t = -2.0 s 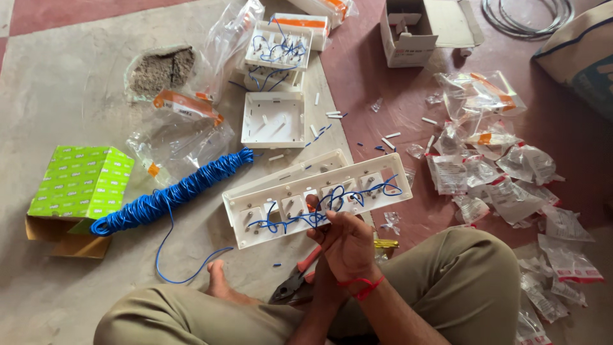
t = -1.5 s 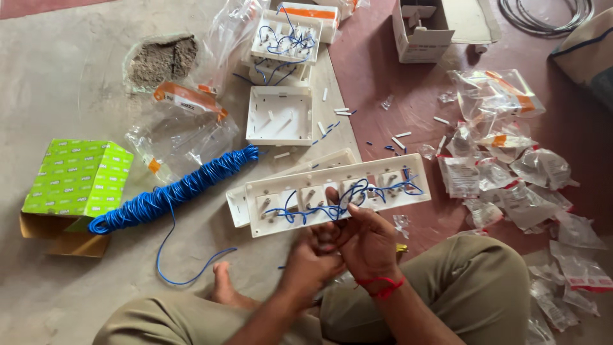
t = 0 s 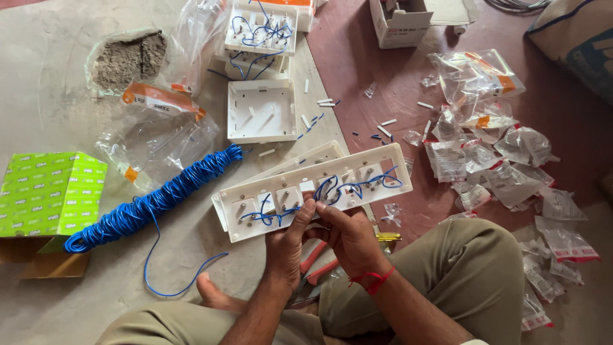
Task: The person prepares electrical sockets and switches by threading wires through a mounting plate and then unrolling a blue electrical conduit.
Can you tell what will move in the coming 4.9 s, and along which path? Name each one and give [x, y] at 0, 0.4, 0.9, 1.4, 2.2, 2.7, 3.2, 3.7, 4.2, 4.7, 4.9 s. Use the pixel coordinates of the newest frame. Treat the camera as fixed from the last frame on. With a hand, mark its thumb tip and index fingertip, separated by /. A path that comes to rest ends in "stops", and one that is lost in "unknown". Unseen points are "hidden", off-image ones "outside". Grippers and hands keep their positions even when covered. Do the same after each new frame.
white four-socket plate with blue wires: [314, 193] [302, 190] [316, 195] [308, 190] stops
right hand: [325, 205]/[312, 200] [360, 184]/[338, 186] [353, 195]/[342, 193] [394, 183]/[358, 174] [387, 182]/[354, 185] [356, 189]/[346, 181] [355, 188]/[342, 180] [355, 188]/[339, 190] stops

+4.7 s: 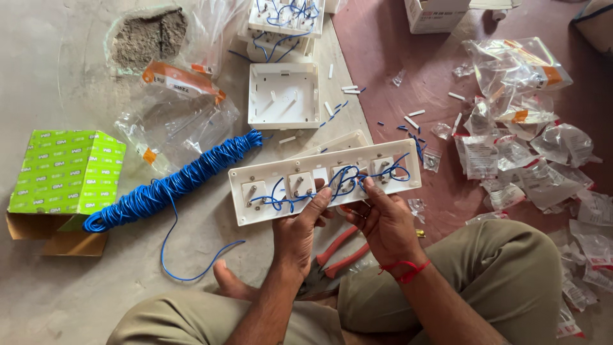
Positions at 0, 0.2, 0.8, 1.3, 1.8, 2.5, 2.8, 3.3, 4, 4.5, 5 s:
left hand: [326, 193]/[322, 185] [325, 194]/[322, 186] [326, 197]/[322, 188] [329, 191]/[326, 187] [329, 191]/[325, 188] [332, 192]/[326, 190] [335, 190]/[329, 186] [332, 187]/[327, 185] [331, 187]/[327, 185] [334, 188]/[326, 184] [341, 190]/[331, 185]
right hand: [373, 181]/[356, 185] [373, 182]/[355, 185] [373, 183]/[360, 178] [374, 185]/[358, 183] [372, 186]/[357, 185] [371, 186]/[357, 186] [375, 185]/[361, 187] [372, 180]/[356, 183] [370, 180]/[353, 184] [366, 184]/[348, 193] [365, 186]/[350, 197]

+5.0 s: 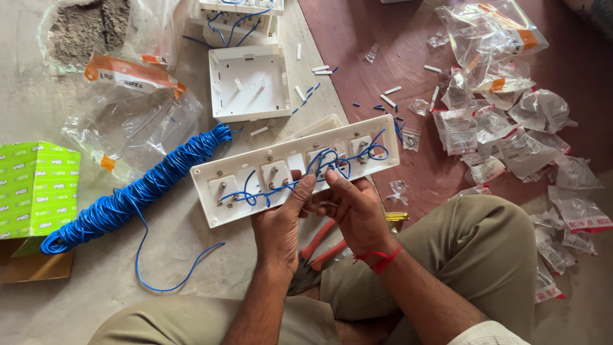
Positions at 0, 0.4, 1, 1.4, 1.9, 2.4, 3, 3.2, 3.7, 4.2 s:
left hand: [309, 181]/[299, 176] [314, 185]/[308, 176] [311, 186]/[304, 175] [296, 179]/[297, 170] [295, 179]/[296, 171] [288, 178]/[287, 169] [287, 178]/[285, 172] [286, 177]/[286, 178] [290, 174]/[291, 177] [294, 176]/[290, 173]
right hand: [335, 174]/[320, 187] [330, 178]/[329, 185] [349, 168]/[329, 180] [403, 155]/[351, 160] [383, 152]/[365, 158] [372, 152]/[356, 162] [361, 165]/[340, 170] [358, 166]/[340, 171] [343, 163]/[333, 170] [333, 170]/[329, 172]

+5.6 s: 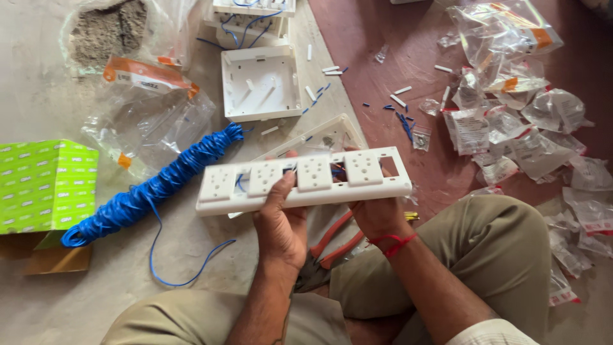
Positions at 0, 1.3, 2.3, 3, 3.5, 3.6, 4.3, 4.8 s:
white four-socket plate with blue wires: [304, 179] [298, 164] [280, 134] [287, 128] [289, 128] [292, 129] stops
left hand: [291, 176]/[274, 155] [288, 157]/[269, 135] [198, 131]/[198, 117] [212, 156]/[214, 112] [211, 143]/[221, 112] [213, 142]/[223, 113] [260, 165]/[232, 128] [259, 162]/[235, 127]
right hand: [371, 165]/[352, 153] [313, 179]/[304, 167] [339, 129]/[324, 119] [341, 128]/[328, 121] [340, 128]/[326, 120] [341, 128]/[327, 121] [339, 134]/[330, 133] [351, 131]/[334, 121]

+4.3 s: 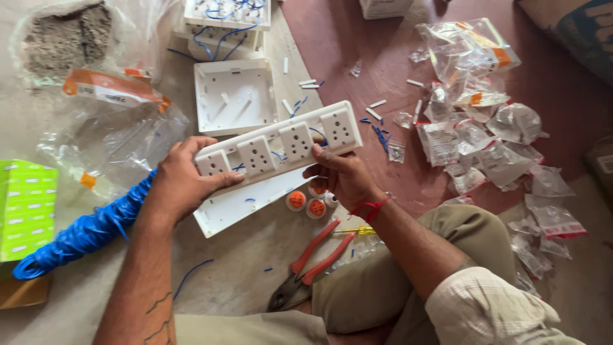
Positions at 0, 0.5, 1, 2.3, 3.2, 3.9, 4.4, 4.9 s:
white four-socket plate with blue wires: [277, 148] [274, 148] [277, 142] [279, 152] [277, 151] [263, 157] [267, 160] [273, 161]
left hand: [239, 182]/[209, 145] [238, 179]/[212, 143] [199, 170]/[211, 135] [241, 170]/[228, 152] [236, 170]/[226, 151] [222, 172]/[210, 148] [172, 168]/[167, 125] [199, 172]/[186, 146]
right hand: [318, 149]/[309, 148] [329, 146]/[312, 135] [331, 139]/[309, 139] [300, 157]/[296, 160] [328, 135]/[294, 153] [351, 123]/[315, 130] [360, 121]/[338, 129] [342, 134]/[333, 136]

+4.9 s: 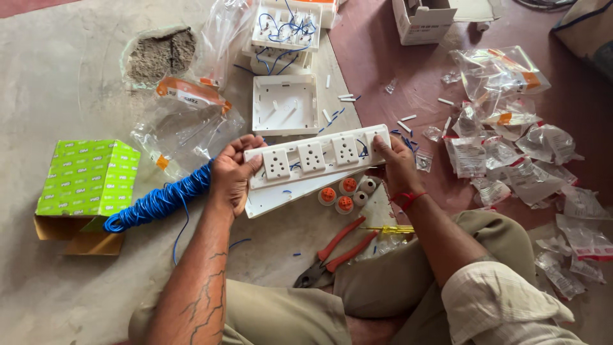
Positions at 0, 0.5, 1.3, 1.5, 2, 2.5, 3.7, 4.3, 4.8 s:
white four-socket plate with blue wires: [318, 156] [320, 161] [319, 167] [318, 164] [313, 151] [314, 155] [320, 158] [323, 150] [325, 146]
long white plastic back box: [302, 188] [302, 188] [302, 188] [302, 188] [318, 168] [320, 170] [324, 175] [320, 131] [323, 128]
left hand: [260, 158]/[252, 138] [263, 170]/[259, 165] [275, 172]/[255, 181] [275, 166]/[253, 172] [270, 169]/[259, 180] [274, 169]/[258, 172] [261, 168]/[262, 175] [259, 164]/[241, 136] [256, 164]/[234, 133]
right hand: [379, 138]/[371, 140] [386, 134]/[374, 137] [375, 143]/[373, 134] [374, 143]/[382, 124] [363, 128]/[370, 110] [366, 130]/[372, 121] [381, 136]/[377, 133] [389, 128]/[391, 99] [399, 133]/[403, 98]

